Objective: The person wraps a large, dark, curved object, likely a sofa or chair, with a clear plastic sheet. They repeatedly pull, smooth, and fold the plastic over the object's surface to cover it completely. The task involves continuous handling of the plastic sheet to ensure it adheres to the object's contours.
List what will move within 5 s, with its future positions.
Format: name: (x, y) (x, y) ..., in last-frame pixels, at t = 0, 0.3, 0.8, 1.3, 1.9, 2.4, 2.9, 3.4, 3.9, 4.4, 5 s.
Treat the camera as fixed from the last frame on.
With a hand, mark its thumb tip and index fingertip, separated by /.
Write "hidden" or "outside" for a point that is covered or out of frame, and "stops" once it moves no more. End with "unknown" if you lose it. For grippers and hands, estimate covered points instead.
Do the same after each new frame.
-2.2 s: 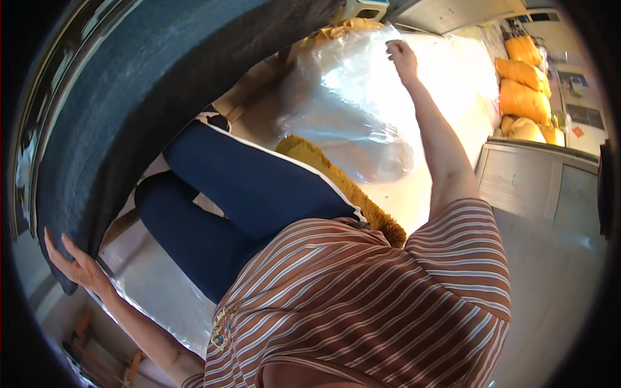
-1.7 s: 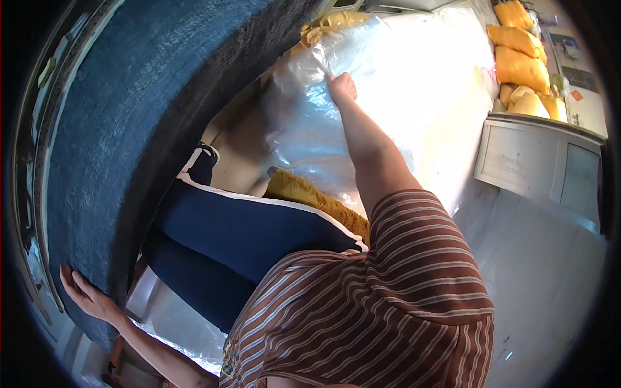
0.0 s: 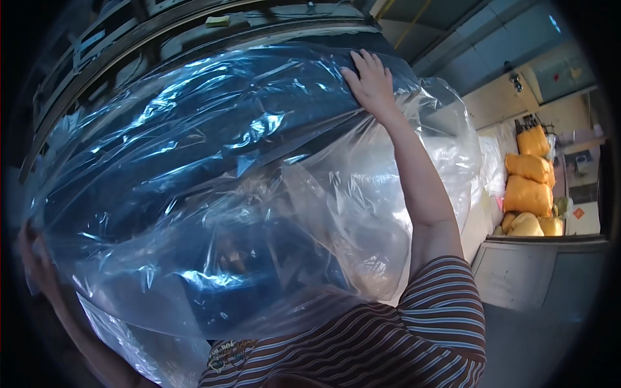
clear plastic sheet: (247, 189) (201, 212) (192, 196) (165, 224) (191, 188) (153, 226) (113, 281) stops
clear plastic sheet: (118, 347) (118, 347) (118, 347) (118, 347) (127, 353) (129, 362) outside outside (121, 376) (339, 191) (218, 333)
right hand: (345, 70)/(357, 50) (393, 70)/(390, 57) (386, 54)/(390, 42) (342, 36)/(342, 18) (268, 76)/(261, 56) (132, 130)/(129, 103) (120, 318)/(116, 303) (170, 383)/(166, 379) (127, 223)/(124, 185) (532, 238)/(536, 235) (357, 138)/(351, 134)

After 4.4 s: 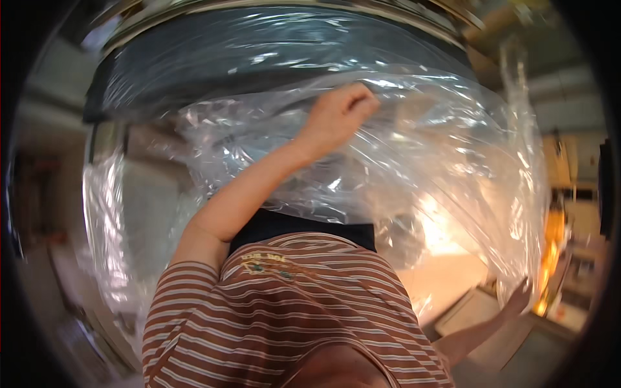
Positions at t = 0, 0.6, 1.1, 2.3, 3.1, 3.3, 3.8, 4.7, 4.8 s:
clear plastic sheet: (398, 155) (348, 134) (249, 92) (238, 95) (240, 91) (288, 83) (394, 75) (369, 42) (350, 39)
left hand: (373, 101)/(371, 103) (205, 84)/(213, 71) (81, 73)/(83, 71) (142, 46)/(135, 52) (135, 44)/(131, 44) (111, 63)/(108, 60) (100, 62)/(97, 65) (87, 68)/(83, 71) (102, 57)/(99, 61)
right hand: (528, 280)/(531, 281) (446, 104)/(443, 100) (451, 72)/(454, 80) (443, 78)/(452, 89) (457, 123)/(458, 128) (449, 130)/(451, 135) (458, 75)/(459, 76) (459, 31)/(460, 32) (450, 32)/(449, 33)

